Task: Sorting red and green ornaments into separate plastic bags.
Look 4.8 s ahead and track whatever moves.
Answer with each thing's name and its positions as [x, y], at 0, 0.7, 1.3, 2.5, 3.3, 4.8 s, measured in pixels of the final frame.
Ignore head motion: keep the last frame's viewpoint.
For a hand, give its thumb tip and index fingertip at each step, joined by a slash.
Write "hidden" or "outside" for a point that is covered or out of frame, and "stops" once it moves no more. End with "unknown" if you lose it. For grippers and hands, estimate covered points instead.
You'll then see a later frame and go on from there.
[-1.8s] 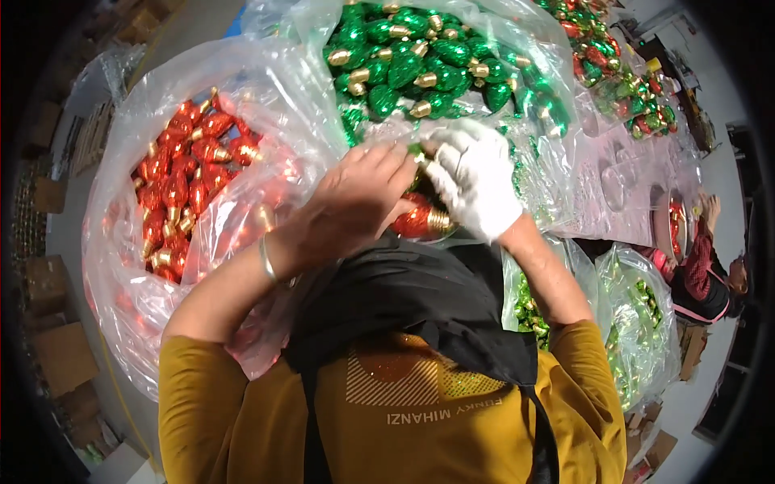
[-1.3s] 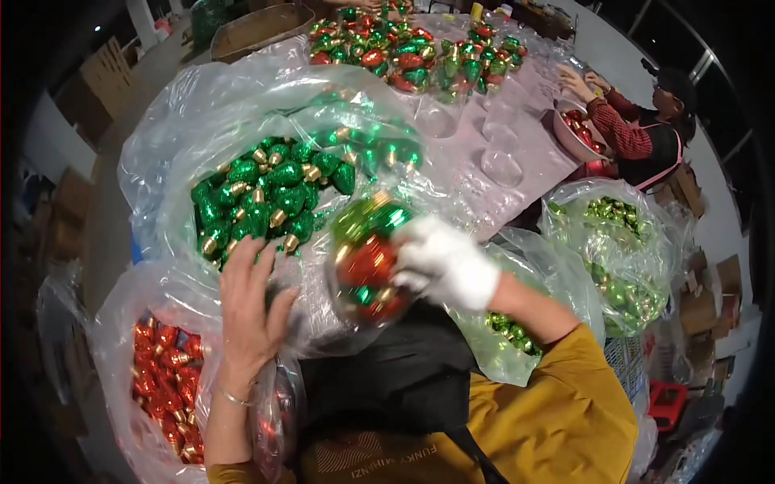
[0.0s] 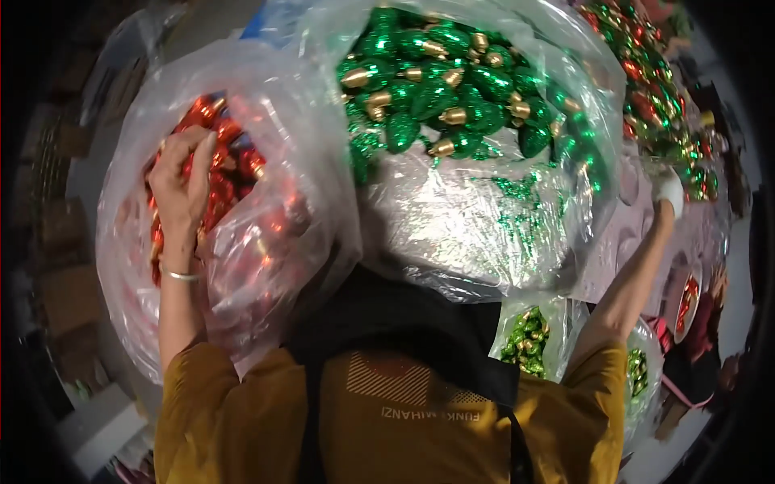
clear plastic tub: hidden [455, 213] [457, 221] [457, 214] [457, 214] [416, 240]
red bulb ornament: hidden [242, 208] hidden [496, 220] [438, 243] [438, 243]
green bulb ornament: hidden hidden hidden [532, 164] [397, 290] [397, 290]
left hand: [208, 147]/[207, 141] [246, 231]/[249, 204] [377, 70]/[387, 54] [540, 160]/[515, 72] [426, 227]/[451, 194] [402, 257]/[418, 255]
right hand: [660, 170]/[663, 168] [477, 251]/[486, 241] [475, 283]/[478, 271] [530, 351]/[538, 344] [532, 229]/[539, 213] [564, 290]/[564, 275]

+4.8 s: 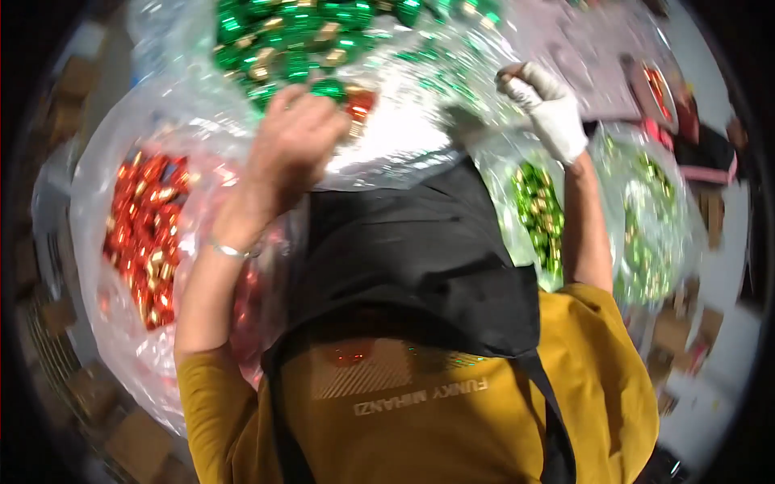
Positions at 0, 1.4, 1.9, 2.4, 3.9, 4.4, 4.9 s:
clear plastic tub: [333, 121] [359, 140] [359, 140] [359, 140] [345, 146] [339, 150] [332, 139]
red bulb ornament: hidden [171, 250] [358, 59] [372, 119] [369, 148] [385, 161] [357, 138]
lime bulb ornament: hidden [546, 148] [401, 128] [433, 126] [336, 107] [322, 148] [317, 141]
left hand: [328, 139]/[338, 125] [178, 271]/[163, 233] [349, 86]/[344, 19] [367, 137]/[363, 112] [354, 206]/[367, 174] [370, 218]/[372, 188] [367, 199]/[364, 159]
right hand: [507, 80]/[498, 73] [568, 159]/[539, 124] [426, 159]/[391, 111] [447, 149]/[417, 107] [337, 117]/[333, 99] [360, 148]/[334, 148] [348, 21]/[335, 7]

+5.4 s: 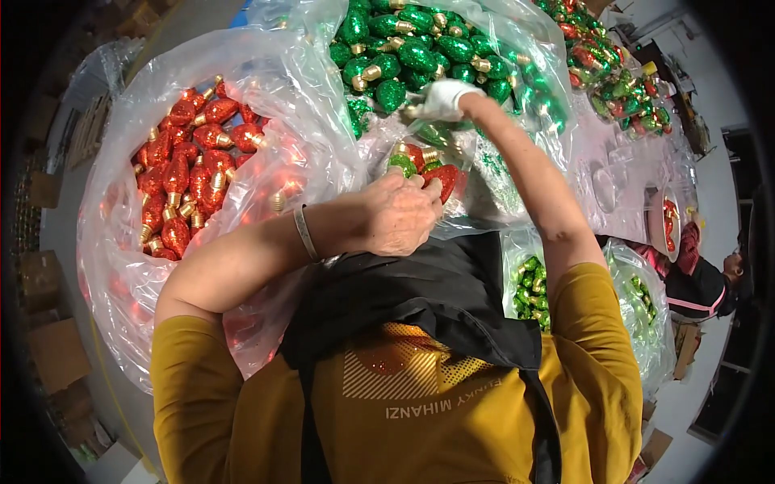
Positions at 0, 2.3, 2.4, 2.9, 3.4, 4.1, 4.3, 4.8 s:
clear plastic tub: [420, 173] [415, 158] [415, 158] [415, 158] [415, 158] [413, 148] [415, 145] [428, 139]
red bulb ornament: [441, 181] [431, 160] stops
green bulb ornament: [424, 106] [441, 136] [441, 136] hidden hidden hidden hidden hidden
red bulb ornament: hidden [271, 112] [399, 112] [408, 139] [425, 147] [411, 121] [413, 116] [415, 124]
lime bulb ornament: hidden hidden hidden [465, 100] [462, 97] [440, 105] [444, 103] [448, 110]
left hand: [419, 227]/[435, 204] [292, 138]/[276, 96] [391, 143]/[392, 88] [426, 124]/[410, 109] [424, 153]/[415, 127] [398, 132]/[406, 102] [403, 120]/[419, 95] [407, 131]/[435, 103]
right hand: [420, 115]/[434, 107] [522, 304]/[528, 306] [551, 276]/[556, 279] [476, 106]/[471, 94] [465, 110]/[461, 99] [434, 122]/[452, 99] [437, 120]/[458, 100] [488, 122]/[495, 108]

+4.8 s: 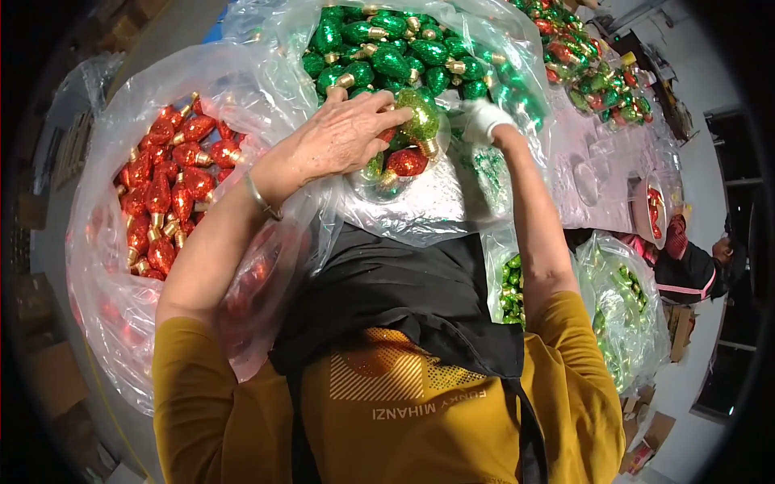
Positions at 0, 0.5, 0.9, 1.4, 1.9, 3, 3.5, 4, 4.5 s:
clear plastic tub: [400, 148] [400, 146] [399, 145] [384, 154] [386, 158] [589, 99] [579, 88] hidden hidden
clear plastic tub: [586, 184] [586, 184] [586, 184] [586, 184] [586, 184] [586, 184] [598, 186] [609, 187] [440, 171]
red bulb ornament: [386, 133] [386, 135] [383, 133] [367, 133] [364, 125] hidden hidden hidden hidden
lime bulb ornament: [418, 117] [420, 118] [412, 113] [404, 111] [395, 108] hidden hidden hidden hidden
green bulb ornament: hidden hidden [440, 81] [393, 115] [388, 141] hidden hidden hidden hidden
left hand: [379, 141]/[405, 110] [376, 147]/[402, 114] [376, 141]/[399, 108] [363, 129]/[382, 86] [361, 128]/[380, 86] [323, 111]/[331, 87] [170, 199]/[161, 181] [215, 255]/[212, 236] [203, 165]/[192, 117]
right hand: [462, 123]/[468, 108] [424, 79]/[434, 63] [431, 98]/[440, 78] [397, 138]/[385, 96] [415, 123]/[416, 106] [603, 124]/[607, 118] [582, 84]/[597, 84] [604, 175]/[609, 174] [466, 185]/[470, 183]

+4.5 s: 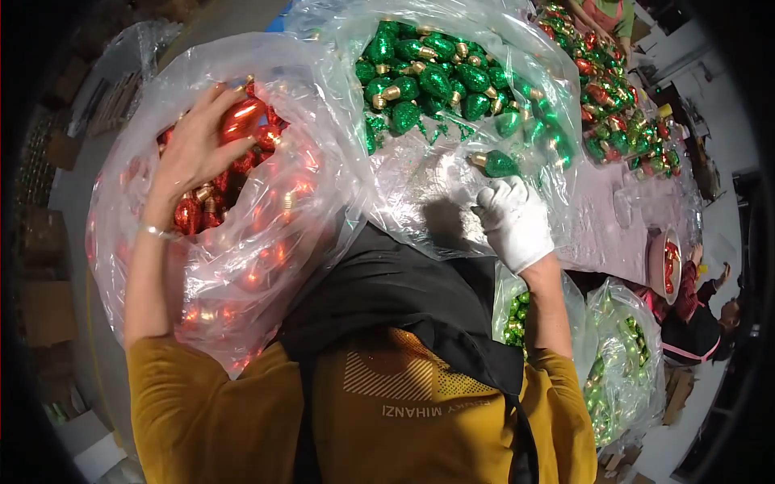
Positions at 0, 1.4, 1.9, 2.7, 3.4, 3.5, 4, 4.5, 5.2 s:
clear plastic tub: [463, 188] [465, 204] [465, 204] [465, 204] [465, 204] [465, 204] [448, 189] [439, 201] [431, 188]
red bulb ornament: [241, 120] hidden hidden [320, 109] [468, 166] [457, 192] [443, 171] [431, 178] hidden
green bulb ornament: hidden [358, 136] [355, 138] [367, 132] [506, 158] [495, 164] [464, 198] [426, 204] [426, 204]
lime bulb ornament: hidden hidden hidden [561, 320] [496, 201] [486, 208] [452, 196] stops
left hand: [247, 140]/[245, 95] [343, 126]/[348, 122] [347, 127]/[345, 124] [372, 109]/[370, 98] [500, 159]/[499, 126] [483, 176]/[493, 146] [436, 190]/[457, 169] [414, 183]/[429, 176] [424, 147]/[431, 145]
right hand: [485, 205]/[489, 203] [535, 347]/[540, 351] [527, 314]/[524, 313] [574, 309]/[564, 299] [492, 198]/[508, 180] [487, 206]/[500, 189] [513, 219]/[518, 212] [447, 178]/[451, 174] [413, 171]/[409, 156]

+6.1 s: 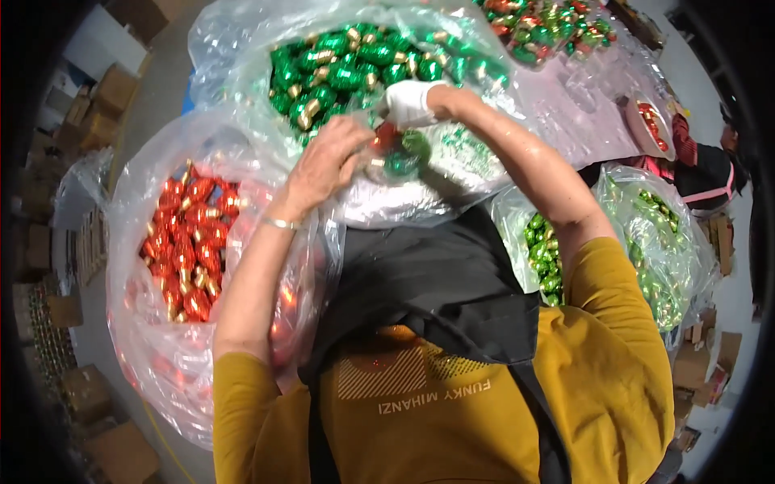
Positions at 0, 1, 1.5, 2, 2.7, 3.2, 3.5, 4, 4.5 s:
clear plastic tub: [397, 148] [400, 173] [394, 178] [389, 175] [389, 175] [383, 170] [383, 168] [401, 167] [395, 170]
red bulb ornament: [386, 137] [374, 148] [367, 155] [369, 150] [369, 150] [369, 150] [369, 150] hidden hidden
green bulb ornament: [443, 107] [443, 107] [443, 107] [426, 110] [453, 167] [418, 195] [437, 183] [437, 182] [425, 192]
red bulb ornament: hidden hidden hidden hidden hidden hidden hidden [421, 136] [404, 169]
left hand: [361, 146]/[369, 133] [366, 168]/[371, 158] [359, 180]/[368, 169] [205, 240]/[201, 229] [233, 293]/[235, 275] [242, 301]/[245, 284] [200, 273]/[195, 260] [404, 155]/[390, 133] [393, 177]/[379, 160]
right hand: [391, 126]/[388, 123] [386, 175]/[378, 167] [383, 177]/[372, 169] [418, 120]/[431, 104] [455, 183]/[442, 158] [407, 198]/[423, 179] [426, 190]/[431, 163] [429, 188]/[432, 169] [415, 201]/[419, 180]

